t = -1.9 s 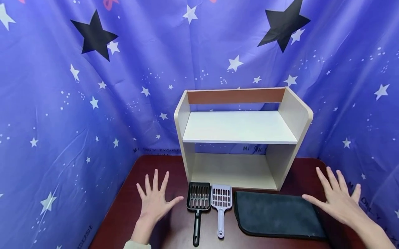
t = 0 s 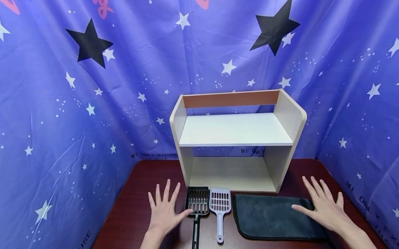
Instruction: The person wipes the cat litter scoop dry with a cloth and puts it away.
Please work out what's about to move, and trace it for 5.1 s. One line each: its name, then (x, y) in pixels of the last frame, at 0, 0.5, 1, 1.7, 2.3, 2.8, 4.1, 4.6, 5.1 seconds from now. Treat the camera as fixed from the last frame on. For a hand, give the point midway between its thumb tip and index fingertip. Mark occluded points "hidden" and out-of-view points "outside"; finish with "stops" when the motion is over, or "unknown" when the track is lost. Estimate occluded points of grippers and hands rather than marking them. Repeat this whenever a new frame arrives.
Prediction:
left hand: (188, 198) (195, 203) (202, 205) (213, 212) (220, 217) (221, 222) (224, 230) stops
right hand: (303, 190) (297, 194) (288, 201) (280, 205) (281, 205) (281, 205) (277, 201) (279, 205) (281, 201)

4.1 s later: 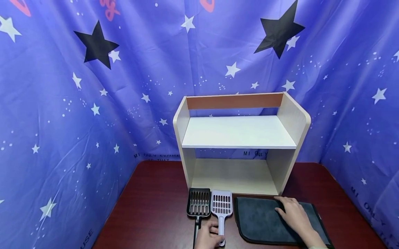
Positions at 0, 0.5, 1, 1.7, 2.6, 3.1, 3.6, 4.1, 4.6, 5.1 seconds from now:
light purple litter scoop: (221, 211) (222, 212) (221, 209) (214, 205) (216, 198) (226, 206) (229, 207) (231, 210) stops
dark gray cloth: (279, 221) (279, 221) (274, 217) (268, 217) (262, 224) (250, 220) (245, 216) stops
left hand: (226, 233) (227, 237) (224, 235) (218, 231) (210, 221) (210, 218) (215, 216) (219, 222) (218, 223) (216, 225)
right hand: (279, 205) (282, 209) (284, 205) (274, 202) (261, 211) (248, 207) (244, 200) (242, 201) (244, 198) (248, 199)

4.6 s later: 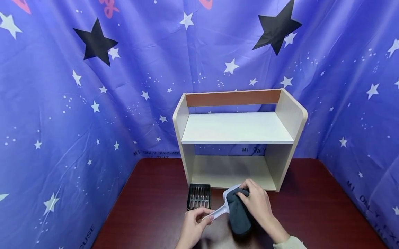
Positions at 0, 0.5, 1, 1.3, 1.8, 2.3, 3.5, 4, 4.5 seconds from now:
dark gray cloth: (241, 211) (241, 210) (242, 210) (244, 207) (244, 205) (240, 206) (250, 206) (243, 204) (241, 205)
left hand: (218, 217) (216, 218) (211, 220) (211, 219) (214, 215) (217, 211) (216, 208) (214, 207) (219, 208)
right hand: (242, 193) (246, 193) (248, 194) (252, 192) (248, 191) (242, 192) (259, 190) (250, 192) (245, 191)

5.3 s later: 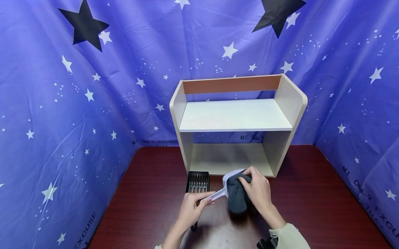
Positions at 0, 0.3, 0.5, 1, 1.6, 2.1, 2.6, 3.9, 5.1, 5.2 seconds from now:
light purple litter scoop: (228, 188) (225, 186) (219, 183) (219, 187) (226, 194) (222, 196) (225, 196) (225, 196) (223, 192) (222, 191)
dark gray cloth: (239, 193) (242, 191) (249, 188) (252, 184) (239, 178) (235, 187) (236, 186) (233, 183) (236, 184) (237, 184)
left hand: (216, 197) (211, 195) (203, 192) (200, 194) (207, 196) (205, 196) (207, 195) (204, 197) (201, 190) (200, 190)
right hand: (245, 177) (251, 176) (257, 174) (259, 173) (246, 172) (238, 186) (241, 183) (238, 173) (240, 181) (242, 180)

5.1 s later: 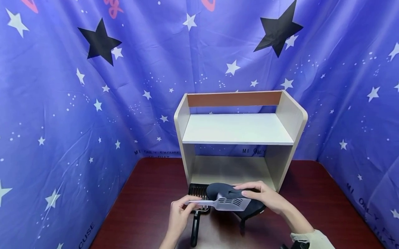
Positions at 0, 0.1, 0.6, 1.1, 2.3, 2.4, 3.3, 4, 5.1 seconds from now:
light purple litter scoop: (224, 203) (223, 202) (220, 196) (228, 203) (222, 197) (222, 196) (227, 199) (221, 196) (216, 180)
dark gray cloth: (238, 196) (239, 195) (246, 198) (239, 190) (243, 194) (244, 194) (237, 186) (242, 194) (241, 191)
right hand: (242, 192) (243, 192) (253, 188) (247, 182) (249, 188) (251, 188) (243, 180) (246, 186) (253, 179)

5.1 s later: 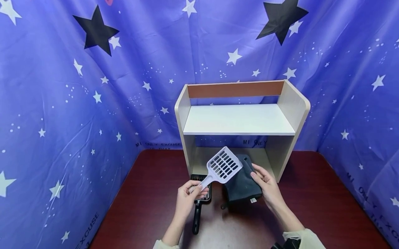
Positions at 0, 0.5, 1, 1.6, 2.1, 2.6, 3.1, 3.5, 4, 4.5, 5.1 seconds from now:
light purple litter scoop: (218, 172) (222, 176) (224, 179) (222, 175) (221, 173) (219, 174) (223, 177) (223, 175) (221, 174) (220, 172) (217, 172)
dark gray cloth: (243, 182) (242, 178) (244, 182) (242, 189) (233, 194) (241, 188) (243, 178) (244, 181) (242, 189) (238, 192) (230, 196)
left hand: (205, 186) (219, 192) (224, 194) (224, 189) (223, 188) (219, 188) (223, 191) (224, 189) (222, 188) (221, 186) (219, 186)
right hand: (254, 170) (252, 167) (250, 170) (244, 177) (233, 186) (248, 175) (250, 165) (250, 170) (247, 178) (244, 180) (233, 184)

